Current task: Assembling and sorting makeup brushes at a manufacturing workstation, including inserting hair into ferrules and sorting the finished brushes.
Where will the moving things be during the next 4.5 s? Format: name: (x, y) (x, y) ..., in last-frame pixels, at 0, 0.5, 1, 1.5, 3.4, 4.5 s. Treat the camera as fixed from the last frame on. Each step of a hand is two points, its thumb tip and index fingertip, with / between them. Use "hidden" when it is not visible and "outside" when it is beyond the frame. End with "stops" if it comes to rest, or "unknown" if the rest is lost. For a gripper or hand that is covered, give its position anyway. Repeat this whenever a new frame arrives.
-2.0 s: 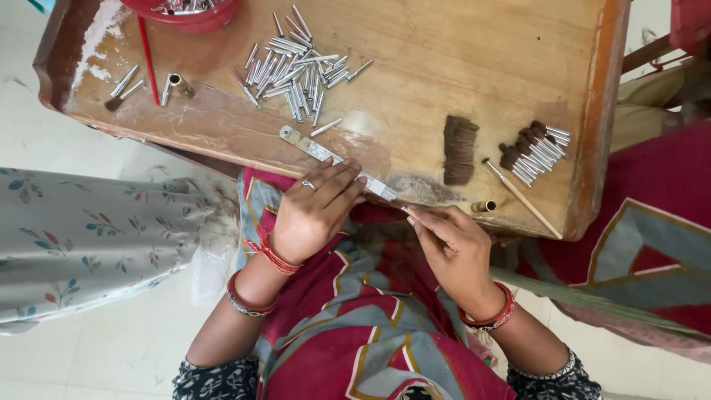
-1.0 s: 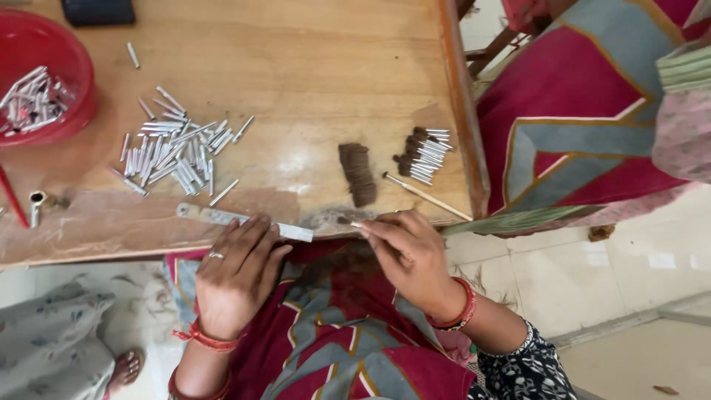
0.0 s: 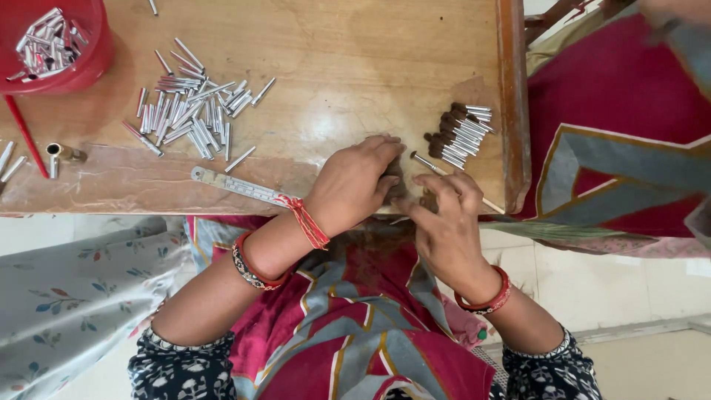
left hand: (388, 180)/(398, 147) (393, 198)/(404, 139) (392, 201)/(399, 142) (388, 191)/(394, 135) (363, 239)/(364, 232) (427, 212)/(441, 194)
right hand: (427, 216)/(399, 202) (406, 219)/(404, 209) stops

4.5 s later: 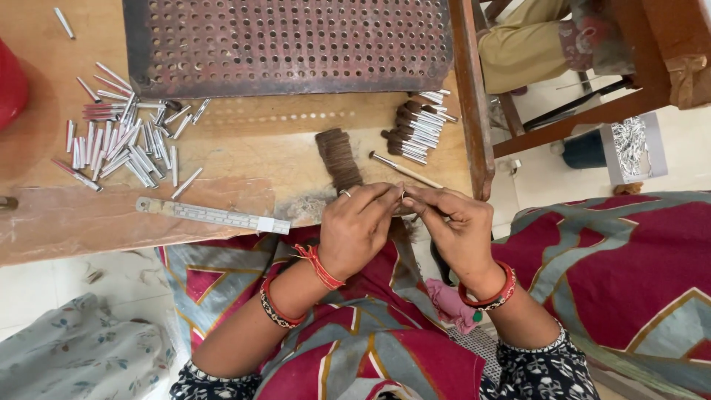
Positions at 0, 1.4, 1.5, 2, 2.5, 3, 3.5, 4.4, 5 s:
brass shaping cup: (402, 198) (380, 206) (381, 205) (383, 198) (380, 202) stops
small tuft of brown hair: hidden hidden hidden hidden hidden (377, 226) (367, 253) (360, 258) (368, 258)
left hand: (388, 208)/(398, 189) (385, 222)/(368, 198) (385, 221)/(371, 198) (376, 210)/(373, 194) (371, 217)/(364, 204) (365, 236)/(378, 231) (355, 255)/(370, 257) (360, 262)/(363, 261) (187, 185)/(182, 182)
right hand: (413, 202)/(411, 188) (396, 213)/(397, 195) (397, 212)/(396, 193) (389, 216)/(387, 187) (397, 194)/(389, 183) (399, 223)/(395, 216) (380, 253)/(375, 246) (377, 270)/(366, 249) (377, 256)/(368, 245)

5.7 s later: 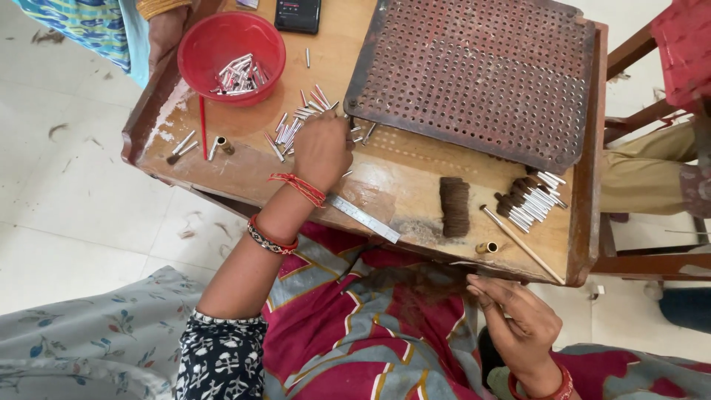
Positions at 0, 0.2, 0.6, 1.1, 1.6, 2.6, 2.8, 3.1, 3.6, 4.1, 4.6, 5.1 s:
wooden-handled metal pusher tool: (523, 244) (523, 244) (523, 244) (523, 244) (523, 244) (523, 244) (523, 244) (523, 244) (523, 244) (527, 239) (504, 274) (497, 274)
silver metal ferrule: hidden (332, 110) (447, 278) (458, 291) (455, 287) (454, 281) (460, 286) (463, 287) (461, 281) (455, 271) (444, 231) (457, 237)
left hand: (346, 144)/(343, 140) (349, 153)/(346, 144) (435, 271)/(443, 264) (447, 280)/(448, 277) (444, 277)/(443, 273) (446, 279)/(444, 269) (449, 282)/(449, 273) (451, 282)/(451, 275) (448, 279)/(447, 272) (451, 275)/(454, 265) (439, 232)/(445, 225) (452, 241)/(456, 232)
right hand: (481, 288)/(478, 275) (479, 287)/(478, 275) (476, 291)/(477, 283) (473, 297)/(475, 288) (471, 295)/(472, 282) (472, 307)/(482, 278) (475, 302)/(476, 282) (475, 300)/(482, 278) (463, 306)/(480, 274) (507, 269)/(513, 254) (513, 287)/(511, 270) (500, 284)/(499, 267)

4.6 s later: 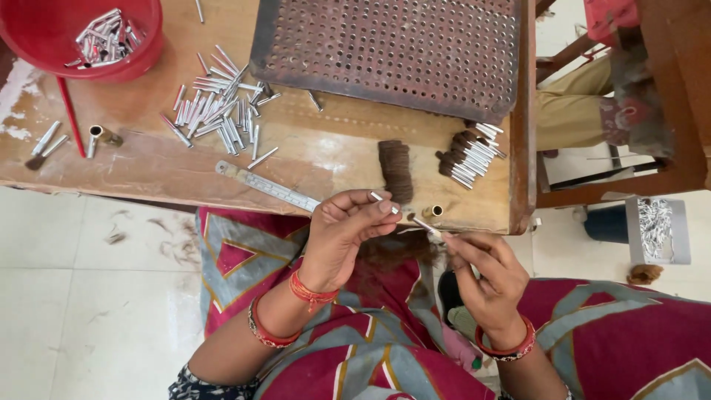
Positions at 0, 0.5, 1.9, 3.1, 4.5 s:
wooden-handled metal pusher tool: (447, 239) (441, 239) (464, 195) stops
small tuft of brown hair: hidden hidden (416, 225) (340, 221) hidden
silver metal ferrule: (384, 203) (398, 207) (406, 230) (353, 223) hidden
left hand: (379, 205)/(384, 197) (393, 213)/(397, 203) (405, 244)/(405, 228) (307, 229)/(318, 205) (401, 187)/(402, 147)
right hand: (456, 248)/(453, 232) (445, 247)/(442, 231) (419, 231)/(416, 225) (360, 232)/(356, 220) (443, 218)/(452, 192)

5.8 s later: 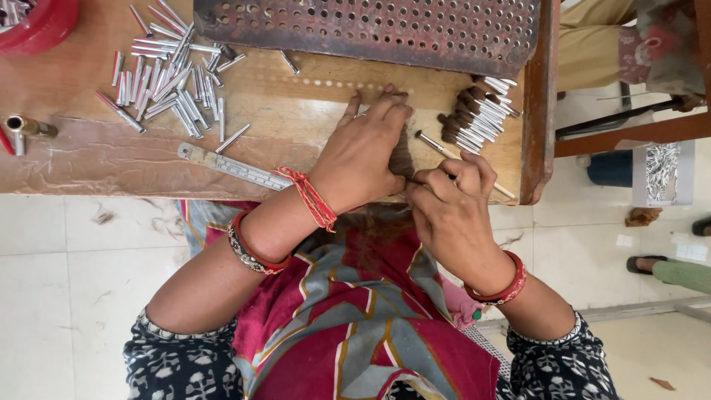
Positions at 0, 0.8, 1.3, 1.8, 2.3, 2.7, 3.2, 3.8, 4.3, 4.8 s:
brass shaping cup: hidden (446, 171) (446, 171) (446, 171) (457, 178) (457, 181) (442, 189) (430, 182) (436, 177) (437, 179)
small tuft of brown hair: hidden (389, 206) (413, 230) (442, 214) (459, 174) hidden hidden hidden hidden hidden
left hand: (396, 180)/(405, 111) (376, 210)/(370, 187) (396, 228)/(400, 224) (419, 215)/(423, 215) (445, 187)/(456, 166) (440, 190)/(457, 170) (425, 198)/(433, 153) (438, 205)/(423, 176) (436, 192)/(428, 174) (424, 189)/(424, 173)
right hand: (417, 202)/(407, 192) (407, 211)/(403, 200) (420, 238)/(423, 221) (461, 227)/(458, 220) (473, 181)/(473, 172) (465, 191)/(469, 169) (442, 205)/(456, 172) (441, 195)/(445, 176) (444, 193)/(448, 175) (437, 191)/(438, 166)

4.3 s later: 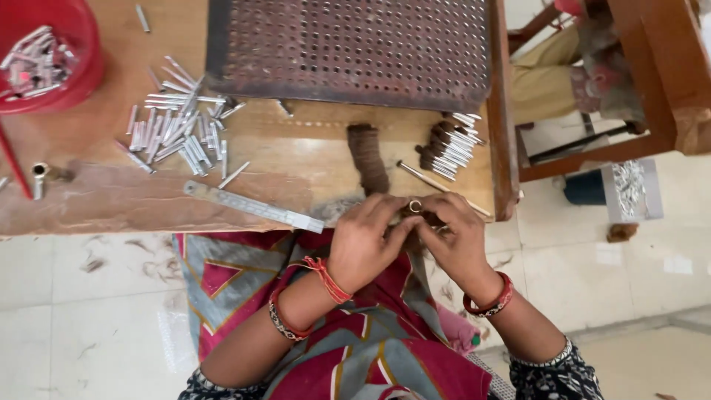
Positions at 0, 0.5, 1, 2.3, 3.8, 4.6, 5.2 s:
small tuft of brown hair: hidden hidden (413, 206) (410, 260) (399, 250) (404, 264) (403, 259)
silver metal ferrule: hidden hidden hidden hidden (349, 219) (398, 262) (394, 256)
left hand: (413, 221)/(404, 204) (403, 218)/(402, 204) (411, 226)/(403, 207) (399, 259)/(397, 260) (344, 222)/(355, 195) (384, 253)/(386, 249) (380, 252)/(378, 245)
right hand: (423, 220)/(425, 204) (415, 219)/(414, 196) (428, 210)/(426, 203) (411, 270)/(406, 246) (411, 257)/(408, 246) (409, 266)/(410, 257) (404, 267)/(401, 246)

